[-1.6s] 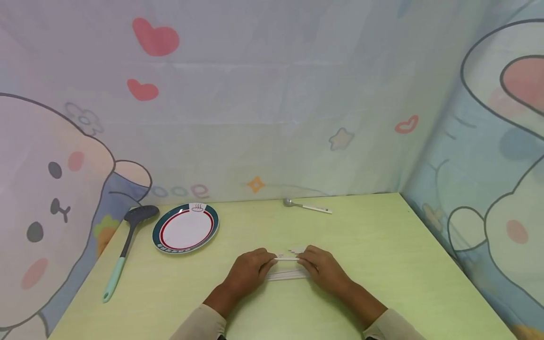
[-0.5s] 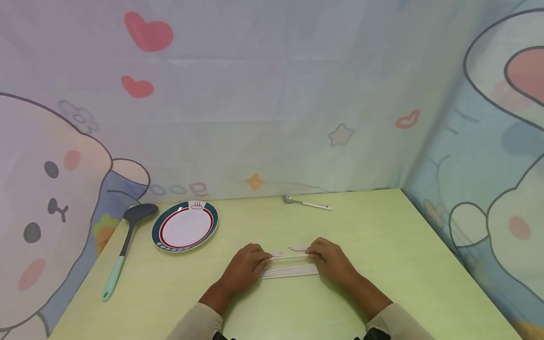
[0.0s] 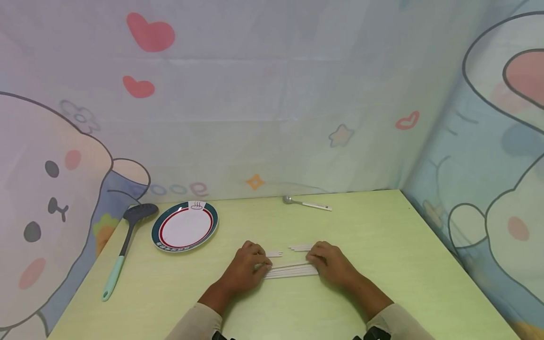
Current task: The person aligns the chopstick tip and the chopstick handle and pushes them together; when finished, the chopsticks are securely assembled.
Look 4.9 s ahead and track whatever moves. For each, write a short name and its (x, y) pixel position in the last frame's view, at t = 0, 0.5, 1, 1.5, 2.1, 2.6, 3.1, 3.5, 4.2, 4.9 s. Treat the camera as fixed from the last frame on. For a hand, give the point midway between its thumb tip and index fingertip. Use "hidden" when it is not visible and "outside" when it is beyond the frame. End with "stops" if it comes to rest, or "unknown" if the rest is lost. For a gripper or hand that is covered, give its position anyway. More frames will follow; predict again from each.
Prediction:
white chopstick handle: (301, 250) (301, 250) (301, 250) (302, 251) (303, 254) (298, 255) (296, 255) (295, 255) (292, 258) (298, 256)
left hand: (269, 260) (264, 250) (263, 252) (263, 252) (263, 253) (265, 248) (266, 249) (267, 250) (277, 253) (267, 254)
right hand: (303, 253) (307, 244) (307, 246) (306, 247) (306, 248) (302, 248) (300, 249) (299, 250) (292, 253) (301, 249)

